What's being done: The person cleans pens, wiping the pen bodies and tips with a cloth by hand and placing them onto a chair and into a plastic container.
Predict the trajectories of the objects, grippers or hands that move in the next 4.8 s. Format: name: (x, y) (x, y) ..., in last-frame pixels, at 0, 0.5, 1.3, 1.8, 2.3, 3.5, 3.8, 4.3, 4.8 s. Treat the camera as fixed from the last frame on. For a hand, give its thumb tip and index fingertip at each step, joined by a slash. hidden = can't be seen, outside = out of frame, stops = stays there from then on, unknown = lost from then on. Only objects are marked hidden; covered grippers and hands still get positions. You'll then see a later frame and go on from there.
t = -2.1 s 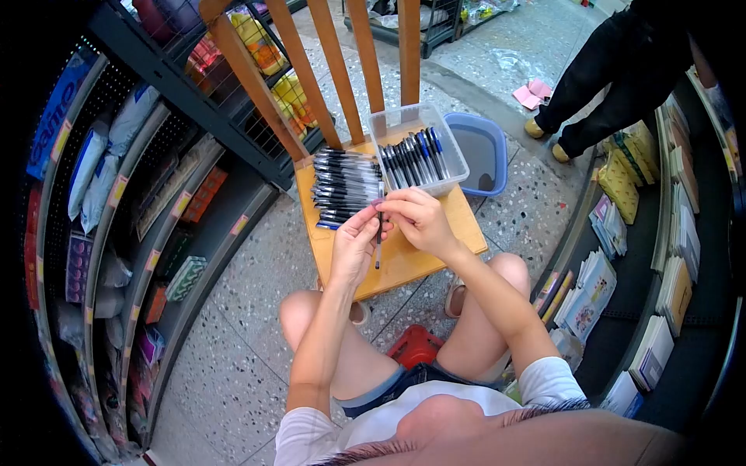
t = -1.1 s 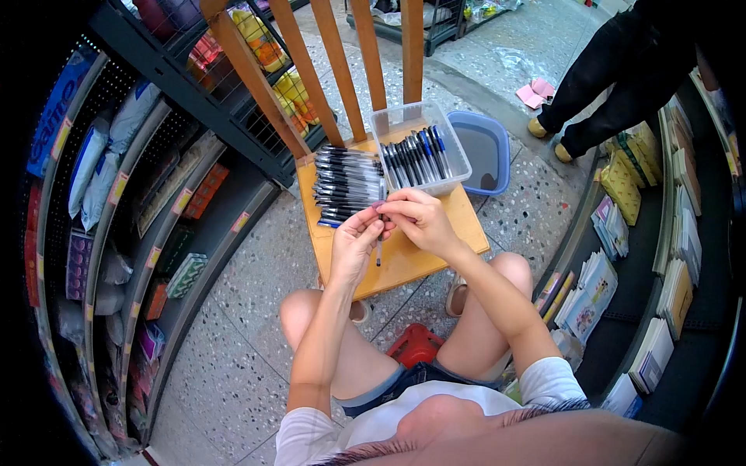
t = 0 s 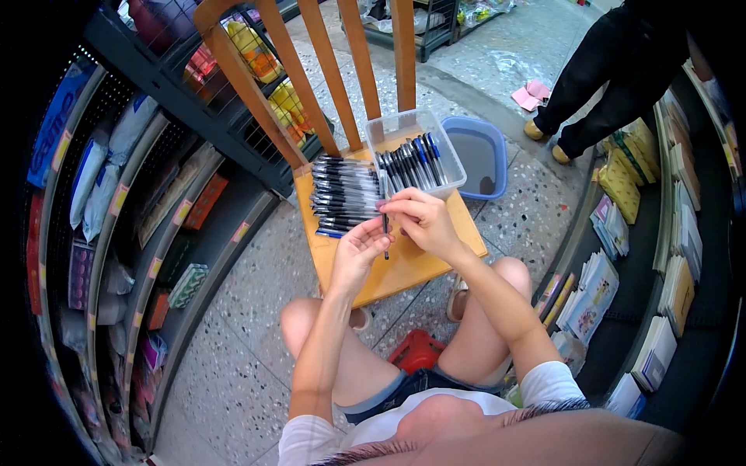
clear pen with dark grip: (385, 217) (380, 211) (383, 200) (378, 199) (385, 197) (379, 199) (385, 200) (370, 232) (351, 224)
pink cloth: (390, 210) (382, 208) (394, 209) (381, 223) (402, 210) (388, 232) (402, 223) (402, 243) (426, 234)
left hand: (385, 240)/(383, 220) (382, 234)/(380, 212) (389, 247)/(384, 222) (383, 239)/(376, 223) (388, 242)/(386, 229) (378, 238)/(376, 218) (387, 241)/(384, 226) (368, 227)/(371, 221) (346, 218)/(351, 211)
right hand: (396, 214)/(388, 208) (388, 216)/(380, 208) (395, 211)/(386, 203) (389, 227)/(381, 221) (395, 209)/(389, 204) (389, 234)/(381, 228) (393, 225)/(386, 216) (383, 250)/(373, 247) (385, 262)/(375, 260)

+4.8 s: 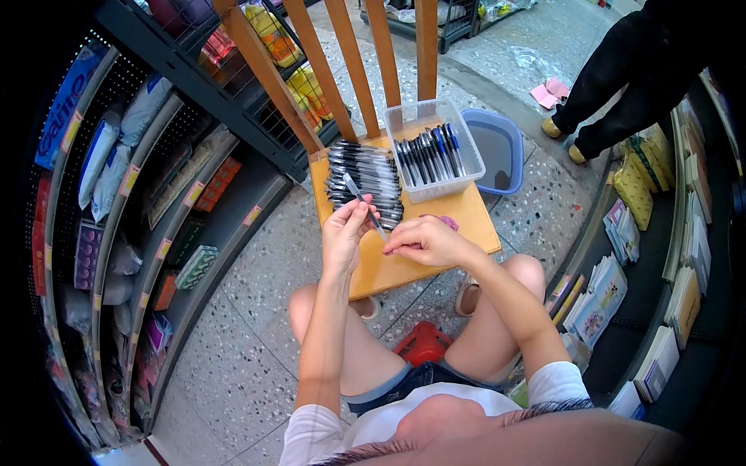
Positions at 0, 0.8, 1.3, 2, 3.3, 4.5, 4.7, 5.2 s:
clear pen with dark grip: (367, 211) (365, 212) (368, 211) (406, 235) (433, 142) (427, 161) stops
pink cloth: (443, 225) (442, 226) (448, 224) (409, 211) (458, 213) stops
left hand: (362, 204)/(368, 198) (356, 204)/(363, 197) (359, 205)/(365, 196) (403, 226)/(410, 222) (431, 134)/(435, 130) (449, 142)/(444, 141) stops
right hand: (400, 251)/(390, 248) (399, 254)/(390, 251) (411, 249)/(396, 250) (415, 215)/(406, 206) (463, 184)/(458, 184) (462, 182)/(467, 162) stops

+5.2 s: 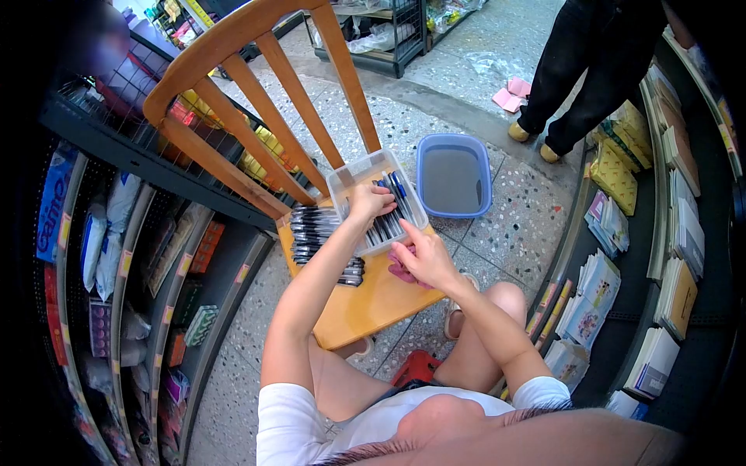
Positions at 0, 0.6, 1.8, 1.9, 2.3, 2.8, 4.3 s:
clear pen with black grip: hidden hidden (323, 290) (322, 288) (322, 292) (336, 299) (352, 296)
pink cloth: (402, 269) (387, 270) (396, 295) (396, 295) (396, 295) (396, 295) (347, 285)
left hand: (392, 197)/(390, 194) (373, 210)/(373, 201) (323, 296)/(324, 287) (325, 295)/(325, 285) (320, 297)/(320, 287) (305, 304)/(313, 295) (356, 318)/(354, 295)
right hand: (398, 245)/(404, 220) (381, 259)/(380, 234) (351, 291)/(355, 289) (353, 288)/(355, 287) (350, 290)/(351, 287) (357, 299)/(359, 291) (355, 293)/(350, 280)

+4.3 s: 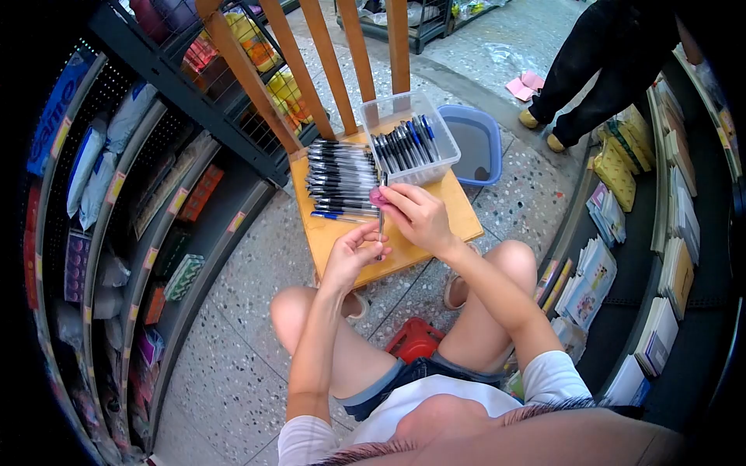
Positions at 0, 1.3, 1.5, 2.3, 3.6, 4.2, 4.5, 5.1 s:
clear pen with black grip: (381, 216) (375, 230) (383, 228) (372, 229) stops
pink cloth: (381, 198) (403, 214) (382, 197) (422, 215) (380, 199) (424, 216) (382, 200) (399, 228)
right hand: (389, 207)/(387, 189) (389, 221)/(379, 209) (396, 205)/(385, 193) (386, 231)/(373, 220) (395, 206)/(382, 194) (387, 228)/(374, 217) (394, 203)/(386, 196) (384, 205)/(376, 196)

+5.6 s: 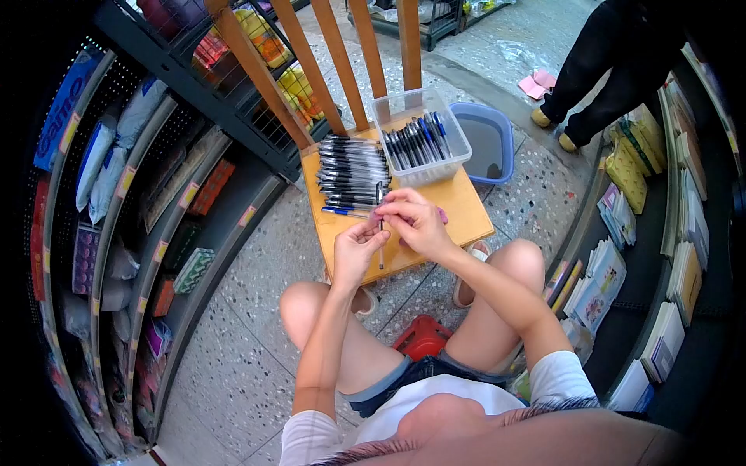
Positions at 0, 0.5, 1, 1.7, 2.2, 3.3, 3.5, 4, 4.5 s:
clear pen with black grip: (381, 226) (379, 224) (388, 228) (369, 241) (381, 245) (372, 244) (360, 241) (377, 248) (363, 242)
pink cloth: (420, 220) (417, 222) (409, 235) (414, 224) stops
left hand: (386, 234)/(382, 224) (383, 230)/(381, 218) (378, 222)/(380, 216) (350, 215)/(354, 212) (363, 218)/(371, 213) (352, 216)/(356, 215) (337, 213)/(342, 213) (360, 217)/(358, 217) (339, 212)/(339, 215)
right hand: (391, 217)/(383, 211) (389, 224)/(380, 218) (390, 219)/(382, 218) (384, 260)/(373, 257) (385, 234)/(375, 229) (391, 254)/(378, 253) (394, 264)/(383, 266) (390, 250)/(377, 249) (399, 267)/(387, 267)

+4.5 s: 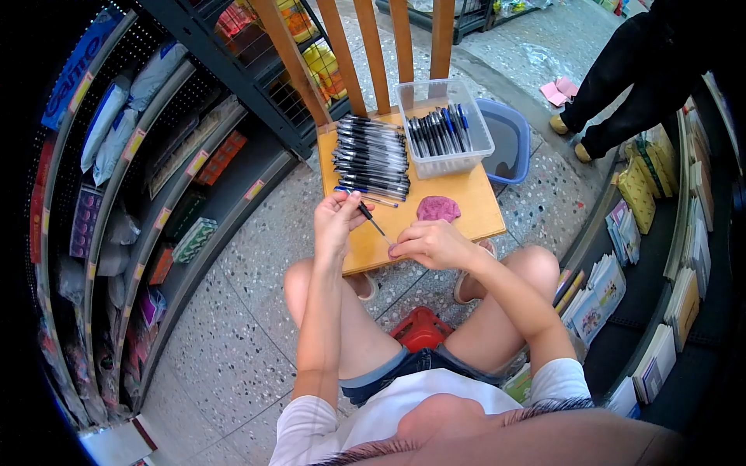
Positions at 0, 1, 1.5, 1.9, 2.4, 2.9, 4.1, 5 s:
clear pen with black grip: (377, 226) (371, 215) (374, 212) (371, 214) (362, 206) (360, 206) (379, 199) (402, 204)
pink cloth: (435, 214) (435, 215) (432, 216) (435, 219) (438, 218) (414, 223) (419, 228) (419, 228)
left hand: (355, 193)/(354, 195) (345, 191)/(351, 183) (343, 193)/(349, 187) (342, 188)/(348, 179) (327, 185)/(330, 177) (328, 185)/(329, 178) (337, 172)/(348, 166) (385, 187)/(388, 180)
right hand: (410, 255)/(398, 254) (411, 247)/(398, 245) (408, 241)/(401, 233) (410, 243)/(399, 241) (396, 237)/(387, 226) (405, 247)/(395, 226) (413, 231)/(409, 223) (401, 210)/(402, 208)

